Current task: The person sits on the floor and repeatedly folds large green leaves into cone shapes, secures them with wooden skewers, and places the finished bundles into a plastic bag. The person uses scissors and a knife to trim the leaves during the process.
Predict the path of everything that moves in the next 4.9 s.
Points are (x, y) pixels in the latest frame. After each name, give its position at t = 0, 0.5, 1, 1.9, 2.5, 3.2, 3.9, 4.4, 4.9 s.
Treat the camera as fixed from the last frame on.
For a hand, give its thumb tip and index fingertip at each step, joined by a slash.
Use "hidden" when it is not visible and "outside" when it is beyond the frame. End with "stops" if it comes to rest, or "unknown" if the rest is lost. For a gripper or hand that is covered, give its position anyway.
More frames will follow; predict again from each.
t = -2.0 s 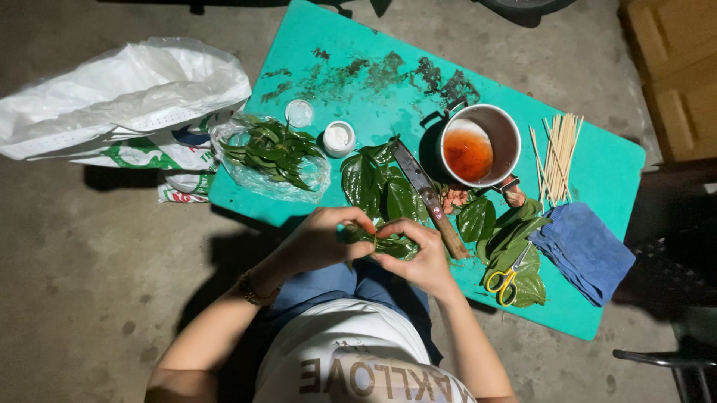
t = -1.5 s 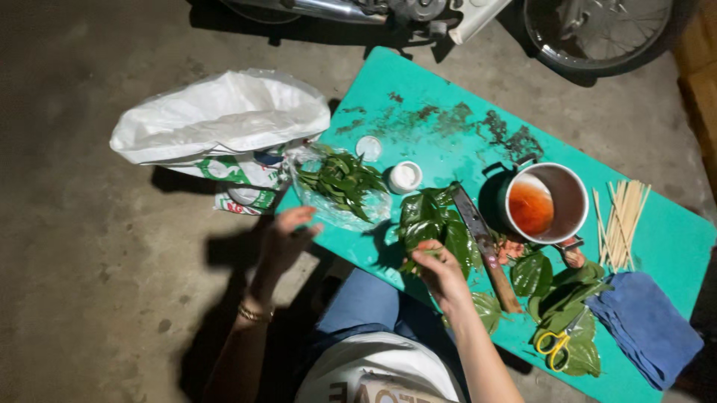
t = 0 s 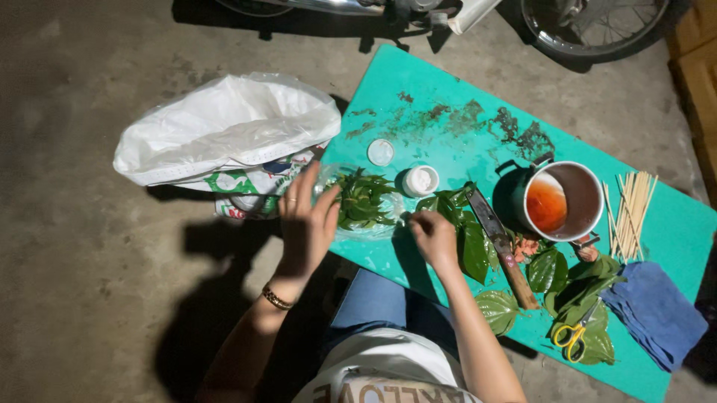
knife with wooden handle: (502, 246) (502, 246) (502, 246) (506, 224) (496, 227) (485, 224) stops
left hand: (337, 211)/(337, 192) (370, 230)/(375, 210) (382, 223)/(389, 203) (528, 261)/(544, 253) (513, 259)/(525, 252) (531, 254)/(536, 225) (519, 240)/(513, 232) (518, 235)/(516, 232) (517, 234)/(515, 232)
right hand: (408, 220)/(409, 215) (419, 200)/(424, 202) (453, 235)/(460, 224) (589, 267)/(619, 257) (533, 248)/(529, 255) (542, 258)/(538, 262) (534, 260)/(540, 258) (541, 256)/(542, 263) (551, 251)/(554, 246)

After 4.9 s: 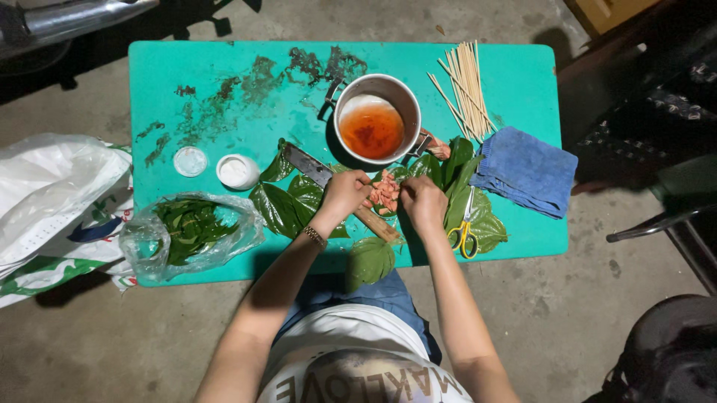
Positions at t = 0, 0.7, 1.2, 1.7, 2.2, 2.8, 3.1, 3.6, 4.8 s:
clear plastic bag of folded leaves: (193, 233) (193, 233) (193, 233) (193, 233) (193, 233) (193, 233) (188, 243) (198, 248) (217, 242)
leaf holding pink chopped pieces: (385, 191) (384, 192) (386, 207) (290, 253) (210, 247) (225, 232) (221, 233) (220, 246) (225, 244)
left hand: (370, 188)/(370, 186) (369, 189)/(372, 179) (365, 201)/(369, 192) (268, 262)/(272, 248) (192, 258)/(190, 245) (196, 284)/(189, 275) (210, 277)/(208, 271) (217, 292)/(213, 288) (243, 258)/(237, 248)
right hand: (403, 190)/(404, 184) (405, 204)/(408, 209) (411, 216)/(412, 216) (323, 248)/(320, 240) (239, 229)/(231, 219) (250, 220)/(245, 215) (250, 219)/(246, 216) (247, 233)/(248, 228) (277, 241)/(276, 234)

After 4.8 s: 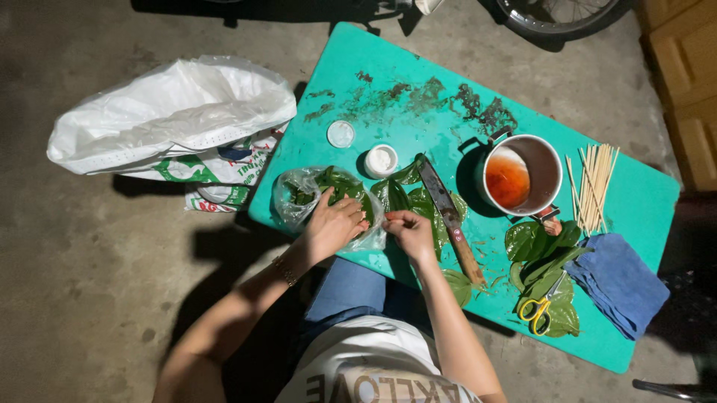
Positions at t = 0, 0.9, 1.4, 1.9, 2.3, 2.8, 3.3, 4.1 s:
clear plastic bag of folded leaves: (327, 201) (338, 202) (335, 207) (336, 208) (338, 207) (340, 209) (340, 203) (327, 194)
knife with wooden handle: (450, 221) (450, 221) (450, 221) hidden hidden hidden (449, 215) (481, 232)
leaf holding pink chopped pieces: (361, 207) (355, 213) (352, 208) (352, 212) (356, 209) (359, 206) (366, 207) (362, 190)
left hand: (366, 226)/(362, 215) (325, 207)/(314, 183) (299, 186)/(299, 166) (296, 198)/(296, 172) (292, 206)/(281, 170) (300, 198)/(291, 177) (395, 281)/(398, 268) (380, 232)/(380, 212)
right hand: (386, 225)/(385, 218) (390, 220)/(389, 203) (386, 203)/(383, 184) (377, 195)/(373, 174) (385, 202)/(378, 174) (386, 189)/(386, 177) (436, 246)/(440, 238) (504, 280)/(515, 268)

